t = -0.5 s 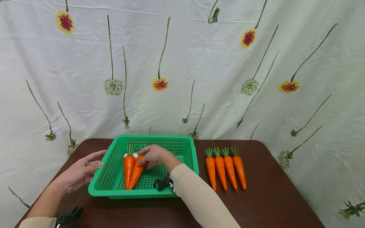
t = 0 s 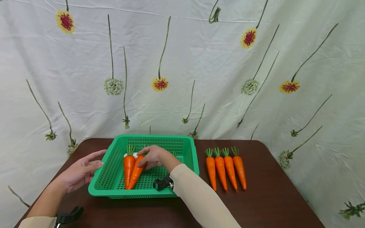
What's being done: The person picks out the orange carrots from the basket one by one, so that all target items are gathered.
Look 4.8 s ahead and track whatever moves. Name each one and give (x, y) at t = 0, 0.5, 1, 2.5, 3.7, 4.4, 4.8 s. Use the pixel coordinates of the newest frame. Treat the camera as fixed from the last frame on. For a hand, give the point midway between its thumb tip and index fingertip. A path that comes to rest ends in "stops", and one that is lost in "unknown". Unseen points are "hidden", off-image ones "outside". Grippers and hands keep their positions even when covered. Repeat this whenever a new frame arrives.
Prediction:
orange carrot: (137, 170) (137, 170) (137, 168) (149, 161) (161, 158) (176, 158) (184, 161)
right hand: (130, 161) (130, 159) (130, 155) (139, 147) (151, 143) (167, 143) (175, 144)

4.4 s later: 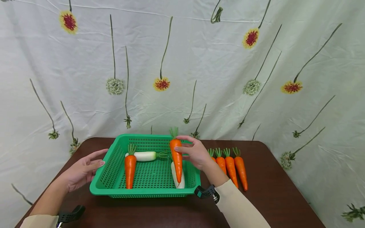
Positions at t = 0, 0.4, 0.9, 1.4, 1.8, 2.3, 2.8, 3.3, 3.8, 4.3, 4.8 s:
orange carrot: (177, 158) (185, 161) (194, 165) (205, 168) (213, 172) (224, 173) (236, 173) (243, 172) (250, 171) stops
right hand: (168, 143) (177, 144) (187, 148) (199, 151) (206, 155) (217, 157) (229, 158) (237, 157) (243, 156) stops

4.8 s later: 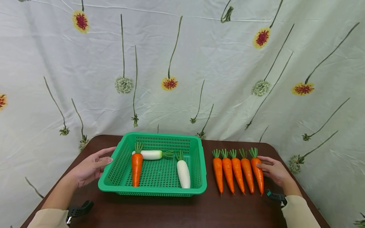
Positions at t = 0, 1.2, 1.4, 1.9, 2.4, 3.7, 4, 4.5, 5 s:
right hand: (249, 160) (248, 161) (248, 161) (248, 161) (249, 157) (229, 147) (220, 146) (210, 147) (194, 150)

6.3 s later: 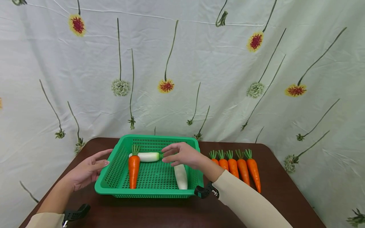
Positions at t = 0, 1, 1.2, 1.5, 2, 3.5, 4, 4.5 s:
right hand: (156, 156) (139, 155) (136, 155) (132, 155) (128, 154) (122, 161) (120, 163) (123, 162)

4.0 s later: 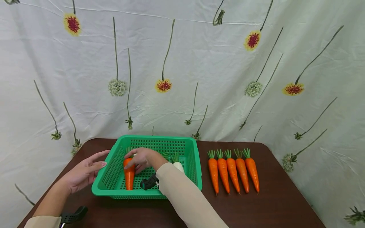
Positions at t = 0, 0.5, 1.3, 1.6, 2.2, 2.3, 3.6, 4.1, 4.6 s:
orange carrot: (129, 172) (131, 172) (132, 170) (131, 168) (135, 165) (137, 164) (154, 161) (165, 161) (176, 164)
right hand: (118, 164) (121, 163) (122, 159) (122, 156) (125, 151) (127, 150) (144, 145) (157, 145) (168, 147)

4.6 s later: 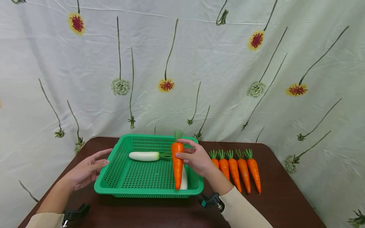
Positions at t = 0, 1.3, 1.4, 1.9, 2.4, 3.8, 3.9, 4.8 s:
orange carrot: (178, 163) (211, 166) (214, 167) (233, 163) (249, 164) (264, 169) (264, 169) (263, 172)
right hand: (170, 147) (206, 150) (210, 150) (229, 148) (244, 148) (255, 156) (255, 157) (254, 162)

